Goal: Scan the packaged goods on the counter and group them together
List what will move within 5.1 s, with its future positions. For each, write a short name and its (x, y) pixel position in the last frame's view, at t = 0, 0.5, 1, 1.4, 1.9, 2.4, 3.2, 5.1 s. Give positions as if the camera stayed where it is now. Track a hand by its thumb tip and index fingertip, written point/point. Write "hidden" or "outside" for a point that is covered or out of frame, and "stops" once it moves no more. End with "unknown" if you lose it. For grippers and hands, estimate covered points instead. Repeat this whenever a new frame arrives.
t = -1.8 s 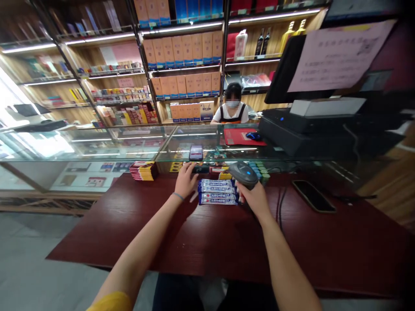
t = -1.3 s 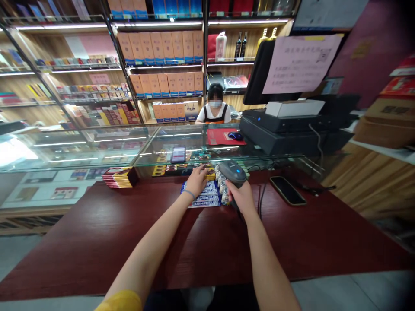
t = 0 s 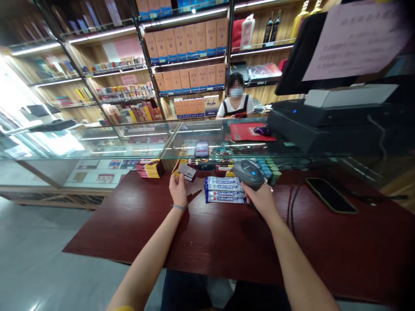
gray handheld barcode scanner: (249, 174) (218, 193) (219, 194) (219, 192) (222, 191) (222, 189) (224, 189) (269, 170)
yellow and brown snack packet: (186, 171) (177, 177) (176, 176) (177, 176) (153, 167) (149, 163) stops
left hand: (183, 174)/(182, 173) (174, 177)/(175, 176) (173, 178)/(174, 175) (174, 179)/(174, 176) (153, 171)/(149, 171) (145, 168)/(150, 164) (150, 170)/(154, 165) (231, 175)/(234, 170)
right hand: (240, 182)/(244, 180) (219, 204)/(220, 186) (219, 205)/(219, 191) (219, 204)/(221, 188) (221, 200)/(223, 187) (221, 200)/(223, 186) (223, 198)/(225, 185) (258, 176)/(261, 181)

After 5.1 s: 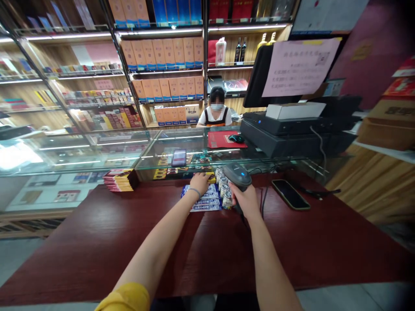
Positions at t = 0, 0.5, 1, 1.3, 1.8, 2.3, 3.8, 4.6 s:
gray handheld barcode scanner: (237, 176) (235, 176) (217, 183) (195, 200) (195, 202) (197, 198) (199, 197) (221, 180)
yellow and brown snack packet: (209, 175) (205, 174) (159, 182) (158, 184) (156, 184) (126, 178) (122, 173) (119, 172)
left hand: (208, 182)/(211, 177) (200, 177)/(203, 173) (154, 185)/(154, 187) (152, 187)/(150, 192) (152, 188)/(150, 192) (124, 183)/(121, 184) (123, 184)/(124, 174) (192, 195)/(187, 189)
right hand: (228, 182)/(231, 187) (225, 184)/(229, 188) (209, 194)/(213, 188) (195, 211)/(196, 193) (195, 213)/(195, 201) (196, 209)/(197, 197) (197, 207)/(199, 195) (215, 189)/(217, 190)

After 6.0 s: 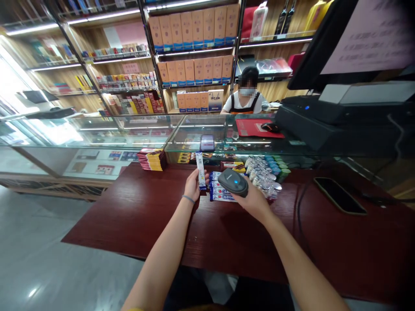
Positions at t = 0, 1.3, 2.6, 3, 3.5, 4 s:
gray handheld barcode scanner: (233, 182) (237, 180) (237, 181) (249, 173) (257, 170) (258, 171)
blue and white snack bar: (201, 171) (158, 176) (149, 173) stops
blue and white snack bar: hidden (222, 177) (222, 177) (222, 177) (222, 177) (232, 179)
left hand: (200, 169)/(203, 169) (155, 178)/(159, 177) (155, 179)/(152, 171) (181, 182)/(181, 172) (231, 190)/(233, 181) (228, 184)/(232, 180)
right hand: (232, 193)/(234, 179) (233, 190)/(236, 179) (233, 191)/(236, 180) (242, 183)/(245, 175) (249, 180)/(251, 171) (250, 179)/(254, 169)

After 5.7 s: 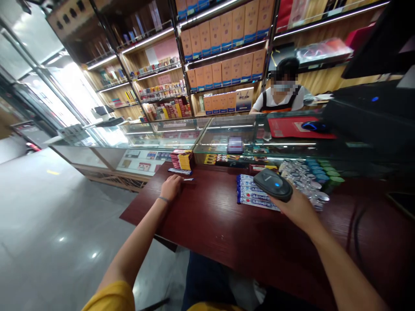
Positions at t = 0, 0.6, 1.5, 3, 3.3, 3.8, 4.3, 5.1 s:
gray handheld barcode scanner: (273, 185) (272, 186) (277, 183) (294, 177) (287, 179) (274, 185) (268, 188) (271, 186)
blue and white snack bar: hidden hidden (250, 179) (257, 179) (226, 173) (233, 175) (232, 175) (180, 173)
left hand: (181, 181)/(184, 181) (179, 184)/(181, 178) (185, 182)/(185, 173) (251, 186)/(253, 179) (225, 170)/(228, 169) (232, 172)/(237, 174) (231, 173)/(235, 173) (177, 177)/(182, 172)
right hand: (269, 194)/(272, 181) (268, 194)/(271, 184) (272, 192)/(274, 180) (284, 187)/(287, 178) (279, 188)/(282, 180) (270, 196)/(274, 180) (266, 199)/(267, 184) (267, 197)/(271, 181)

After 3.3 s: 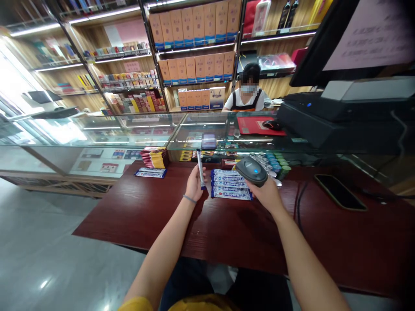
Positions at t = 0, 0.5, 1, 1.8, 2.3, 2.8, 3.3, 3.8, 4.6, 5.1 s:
gray handheld barcode scanner: (252, 171) (242, 177) (237, 180) (239, 178) (241, 178) (243, 175) (249, 171) (257, 168) (251, 171) (226, 187)
blue and white snack bar: (200, 169) (206, 171) (205, 171) (152, 172) stops
blue and white snack bar: hidden hidden hidden hidden hidden hidden (226, 174) (233, 174) (205, 169) (192, 176)
left hand: (199, 166)/(202, 165) (205, 168)/(210, 169) (205, 168)/(208, 168) (149, 177)/(154, 171) (151, 179)/(154, 172) (154, 177)/(155, 170) (191, 173)/(194, 168) (233, 184)/(237, 177) (205, 167)/(207, 167) (193, 176)/(196, 173)
right hand: (245, 180)/(248, 172) (238, 187)/(241, 173) (235, 191)/(237, 176) (237, 188)/(239, 174) (238, 187)/(241, 174) (240, 185)/(243, 172) (244, 182)/(246, 168) (251, 178)/(252, 169) (245, 182)/(248, 168) (228, 198)/(227, 182)

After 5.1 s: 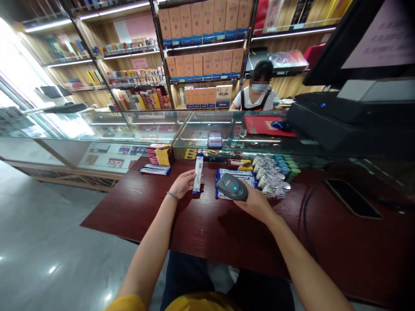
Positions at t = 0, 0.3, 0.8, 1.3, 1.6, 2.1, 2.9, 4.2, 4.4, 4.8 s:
gray handheld barcode scanner: (232, 187) (235, 185) (235, 185) (235, 185) (236, 185) (236, 185) (253, 175) (268, 169) (251, 176) (245, 180)
blue and white snack bar: (198, 175) (198, 174) (179, 161) (157, 175) stops
blue and white snack bar: hidden hidden hidden hidden hidden hidden (228, 173) (221, 171) stops
left hand: (199, 174)/(201, 172) (199, 174)/(201, 171) (181, 166)/(179, 160) (151, 177)/(156, 172) (148, 177)/(154, 173) (148, 177)/(155, 172) (211, 177)/(213, 167) (220, 169)/(223, 172) stops
right hand: (234, 198)/(233, 182) (235, 197)/(234, 180) (234, 195)/(236, 181) (234, 195)/(235, 181) (234, 195)/(235, 181) (235, 195)/(236, 181) (249, 185)/(250, 173) (256, 180)/(259, 170) (247, 186)/(251, 172) (243, 190)/(244, 177)

